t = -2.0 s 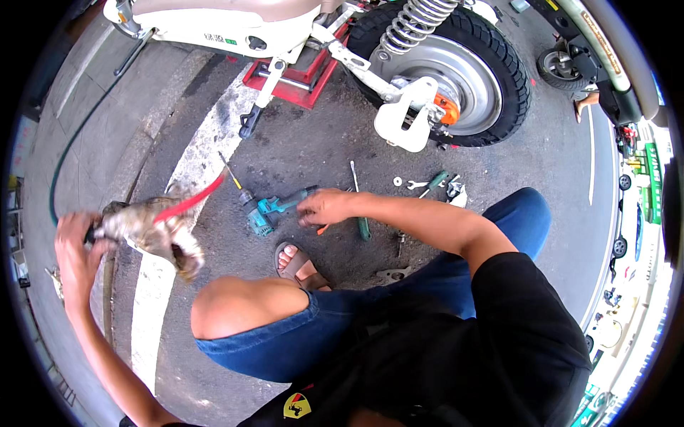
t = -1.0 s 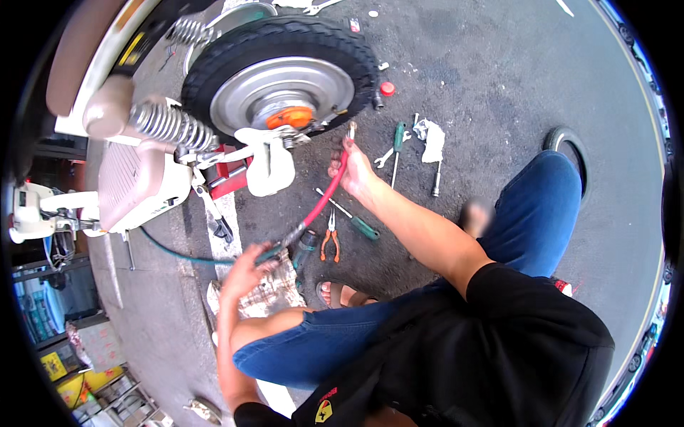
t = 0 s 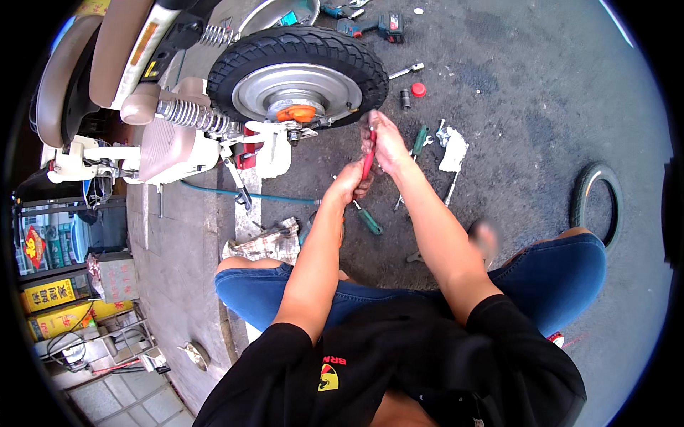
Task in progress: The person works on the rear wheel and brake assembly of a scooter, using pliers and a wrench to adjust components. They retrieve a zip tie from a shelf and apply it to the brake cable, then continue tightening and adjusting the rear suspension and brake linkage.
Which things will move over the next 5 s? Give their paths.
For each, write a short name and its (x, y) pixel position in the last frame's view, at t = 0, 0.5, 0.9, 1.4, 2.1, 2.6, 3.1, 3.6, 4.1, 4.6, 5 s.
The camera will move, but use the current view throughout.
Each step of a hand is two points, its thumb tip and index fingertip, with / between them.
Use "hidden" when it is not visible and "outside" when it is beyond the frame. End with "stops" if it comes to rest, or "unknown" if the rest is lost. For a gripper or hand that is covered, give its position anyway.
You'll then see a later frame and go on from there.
air hose with red end: (367, 168) (375, 169) (380, 157) (355, 180) (365, 161) (365, 164) (365, 162) (359, 181) (374, 162) stops
left hand: (363, 156)/(371, 174) (346, 111)/(355, 110) (359, 102)/(357, 103) (356, 102)/(356, 107) (350, 186)/(342, 174) (350, 187)/(340, 179) (365, 180)/(358, 192) (367, 152)/(370, 150) (360, 98)/(365, 100) stops
right hand: (372, 112)/(366, 122) (368, 116)/(365, 123) (373, 100)/(365, 114) (368, 101)/(362, 115) (411, 98)/(399, 100) (413, 107)/(409, 113) (410, 107)/(391, 113) (370, 109)/(366, 126) (374, 97)/(367, 116) stops

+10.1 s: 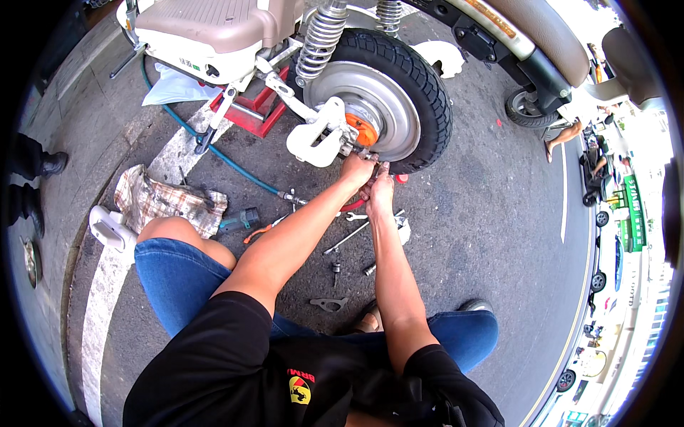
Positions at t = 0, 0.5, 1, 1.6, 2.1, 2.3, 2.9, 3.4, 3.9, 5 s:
air hose with red end: (352, 207) (352, 207) (352, 207) (345, 213) (329, 202) stops
right hand: (388, 163)/(371, 173) (388, 163)/(371, 172) (388, 163)/(371, 172) (404, 188)/(383, 190) (397, 222)/(393, 230) (390, 244)/(385, 251) (363, 255)/(371, 222) (368, 221)/(360, 209) (367, 182)/(377, 167) (344, 188)/(349, 175)

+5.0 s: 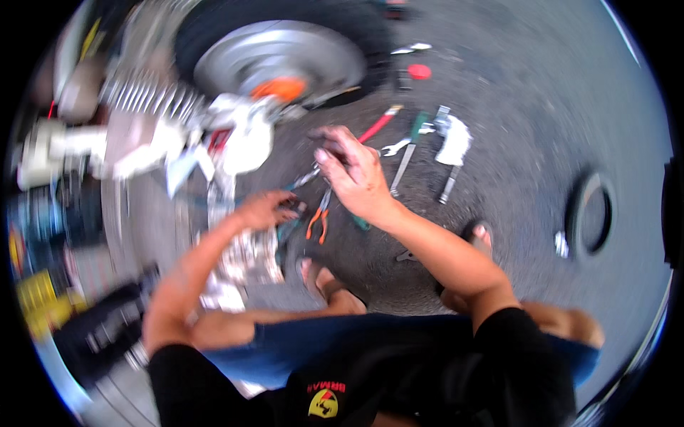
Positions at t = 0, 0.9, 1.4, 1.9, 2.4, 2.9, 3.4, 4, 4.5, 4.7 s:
dirty plaid rag: (251, 256) (230, 239) (236, 239) stops
white plastic fender: hidden outside outside outside outside outside outside outside (441, 8) (454, 22)
left hand: (295, 214)/(294, 199) (252, 220)/(249, 216) (111, 223)/(112, 214) unknown
right hand: (321, 155)/(320, 136) (266, 231)/(267, 230) (432, 166)/(432, 157) (455, 12)/(448, 7) outside outside outside outside (442, 35)/(429, 39) (463, 56)/(443, 54)

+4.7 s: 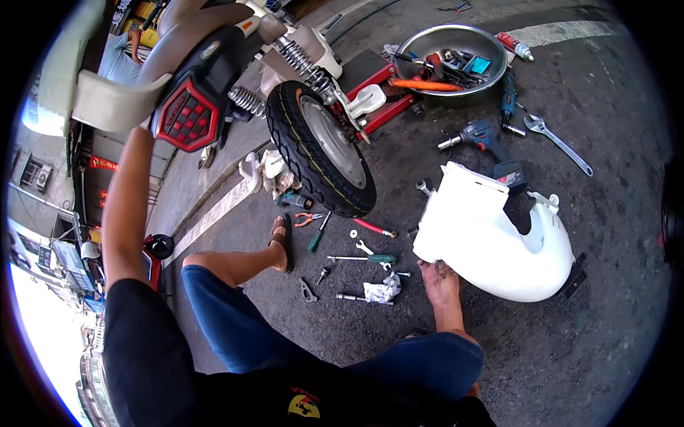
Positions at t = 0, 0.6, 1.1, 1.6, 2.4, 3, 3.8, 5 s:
white plastic fender: (492, 237) (490, 241) (473, 241) (473, 241) (473, 241) (473, 241) hidden hidden
left hand: (178, 58)/(184, 58) (286, 249)/(294, 221) (275, 299)/(294, 278) (203, 264)/(209, 265) (212, 292)/(240, 305) outside outside outside
right hand: (442, 260)/(444, 242) (443, 275)/(446, 268) (432, 213)/(439, 224) outside unknown

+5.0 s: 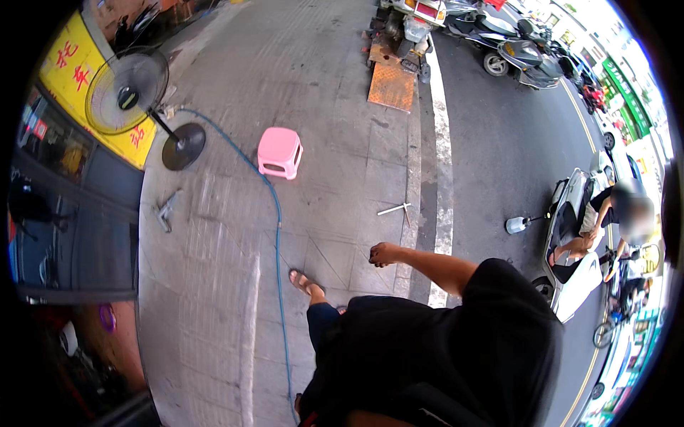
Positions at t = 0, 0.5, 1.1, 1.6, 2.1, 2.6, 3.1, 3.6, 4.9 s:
white zip tie: hidden hidden hidden hidden hidden (399, 72) (370, 62) (313, 48) (457, 219)
left hand: (304, 386)/(302, 383) (217, 183)/(219, 183) (265, 192)/(265, 199) (304, 93)/(303, 101) (318, 115)/(319, 128) (342, 93)/(342, 102) (352, 80)/(353, 84) (338, 60)/(340, 63) (473, 251)/(467, 248)
right hand: (370, 261)/(374, 263) (418, 246)/(419, 250) (399, 139)/(401, 142) (397, 103)/(398, 106) (394, 82)/(397, 85) (396, 77)/(398, 80) (357, 82)/(353, 85) (346, 55)/(344, 60) (445, 184)/(443, 185)

